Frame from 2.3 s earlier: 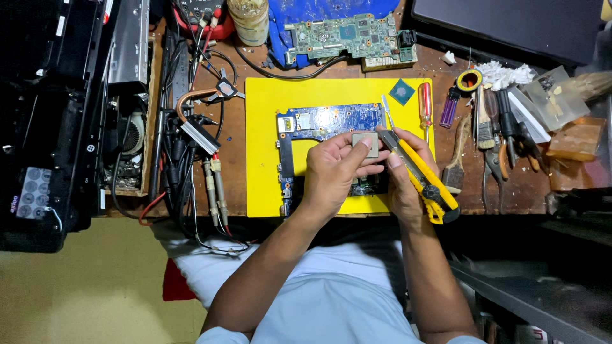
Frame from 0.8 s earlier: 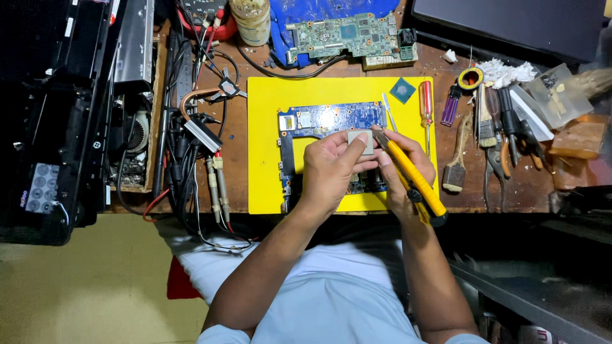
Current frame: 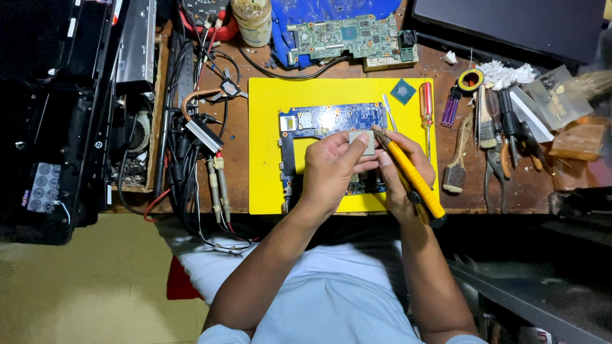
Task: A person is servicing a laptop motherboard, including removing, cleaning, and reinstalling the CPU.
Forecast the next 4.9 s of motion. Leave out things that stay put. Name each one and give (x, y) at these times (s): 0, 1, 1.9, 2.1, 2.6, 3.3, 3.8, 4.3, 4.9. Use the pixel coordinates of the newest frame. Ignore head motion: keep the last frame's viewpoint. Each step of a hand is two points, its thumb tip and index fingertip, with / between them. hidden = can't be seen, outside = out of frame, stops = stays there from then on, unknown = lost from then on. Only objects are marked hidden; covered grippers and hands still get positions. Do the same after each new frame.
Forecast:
square CPU chip: (361, 142) (370, 143) (372, 145) (372, 145) (350, 136) (358, 132) stops
yellow utility knife: (413, 179) (410, 187) (411, 188) (411, 188) (419, 185) (410, 191) (410, 191) (409, 192) (401, 195)
left hand: (367, 136)/(371, 132) (376, 138)/(378, 130) (378, 143)/(380, 131) (377, 142)/(379, 132) (360, 138)/(364, 126) (368, 134)/(368, 134) stops
right hand: (384, 153)/(390, 131) (386, 160)/(396, 139) (388, 162)/(398, 140) (388, 163)/(397, 141) (392, 168)/(396, 142) (386, 170)/(394, 144) (388, 168)/(394, 142) (386, 169)/(393, 142) (379, 168)/(389, 147)

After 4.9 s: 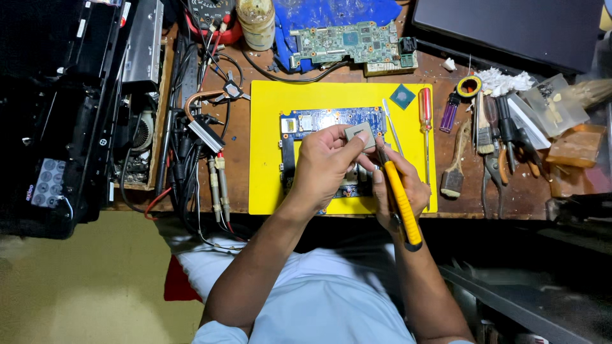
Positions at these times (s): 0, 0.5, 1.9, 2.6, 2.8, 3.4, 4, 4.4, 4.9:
square CPU chip: (361, 137) (361, 136) (369, 145) (371, 149) (366, 160) (346, 175) stops
yellow utility knife: (400, 198) (400, 197) (427, 196) (439, 202) (470, 217) (406, 217) (392, 215) (388, 215) (377, 212)
left hand: (368, 137)/(371, 135) (369, 135)/(371, 131) (355, 132)/(376, 139) (359, 146)/(375, 142) (367, 170)/(371, 145) (341, 184)/(354, 166) stops
right hand: (378, 171)/(389, 151) (379, 169)/(388, 148) (403, 168)/(411, 139) (412, 174)/(411, 176) (435, 179)/(436, 176) (391, 182)/(391, 180) (381, 183)/(381, 178) (376, 186)/(376, 179) (365, 185)/(369, 175)

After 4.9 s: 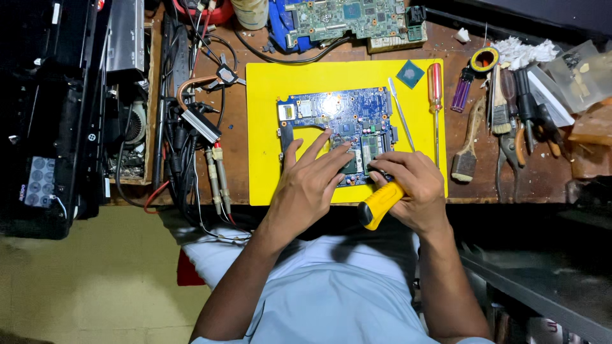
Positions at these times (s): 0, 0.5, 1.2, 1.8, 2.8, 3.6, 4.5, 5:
yellow utility knife: (382, 202) (375, 209) (371, 211) (371, 212) (369, 212) (364, 209) (482, 107) (487, 115)
left hand: (342, 175)/(355, 157) (337, 176)/(334, 158) (339, 176)/(333, 154) (339, 174)/(335, 154) (339, 175)/(340, 157) (340, 173)/(346, 161) (350, 185)/(353, 171) (344, 175)/(344, 158)
right hand: (370, 174)/(374, 163) (361, 182)/(360, 169) (355, 188)/(353, 173) (355, 188)/(354, 174) (353, 189)/(352, 171) (352, 188)/(348, 167) (470, 121)/(491, 114) (446, 127)/(460, 127)

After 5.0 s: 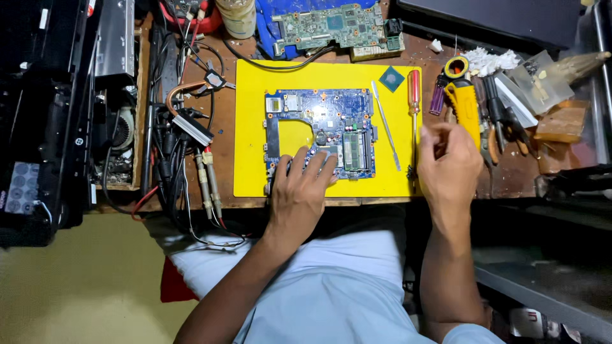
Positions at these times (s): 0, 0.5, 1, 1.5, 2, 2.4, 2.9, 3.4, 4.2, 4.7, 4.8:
thin metal spudger: (386, 125) (386, 125) (383, 119) (408, 129) (393, 146) (391, 137) (382, 153) (378, 165) (385, 189) (371, 199) (369, 198)
right hand: (427, 129)/(440, 128) (408, 133)/(420, 133) (396, 132)/(403, 138) (393, 139)/(393, 129) (371, 145)/(376, 146) (368, 145)/(375, 144) (355, 156)/(359, 151) (353, 160)/(358, 162) (352, 158)/(355, 173) stops

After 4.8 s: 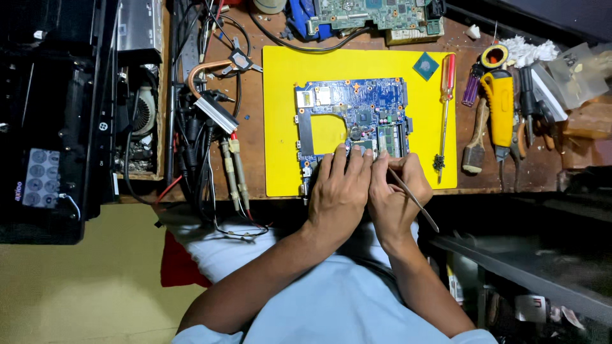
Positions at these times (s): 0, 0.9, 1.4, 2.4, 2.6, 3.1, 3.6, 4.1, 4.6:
thin metal spudger: (409, 194) (436, 179) (431, 177) (445, 105) (438, 108) (459, 87) stops
blue laptop motherboard: (352, 127) (352, 127) (352, 127) (352, 127) (352, 127) (354, 130) (355, 127) (367, 111) (362, 113)
left hand: (364, 172)/(370, 154) (365, 172)/(370, 156) (362, 172)/(370, 156) (304, 112)/(294, 96) (304, 112)/(294, 95) (304, 113)/(294, 97) (304, 114)/(296, 92) (332, 113)/(320, 68) (327, 112)/(315, 71)
right hand: (387, 153)/(388, 170) (394, 148)/(397, 156) (386, 148)/(388, 160) (431, 128)/(442, 132) (425, 125)/(437, 128) (330, 114)/(344, 99) (354, 105)/(356, 106) (378, 90)/(382, 92) (376, 94)/(380, 96)

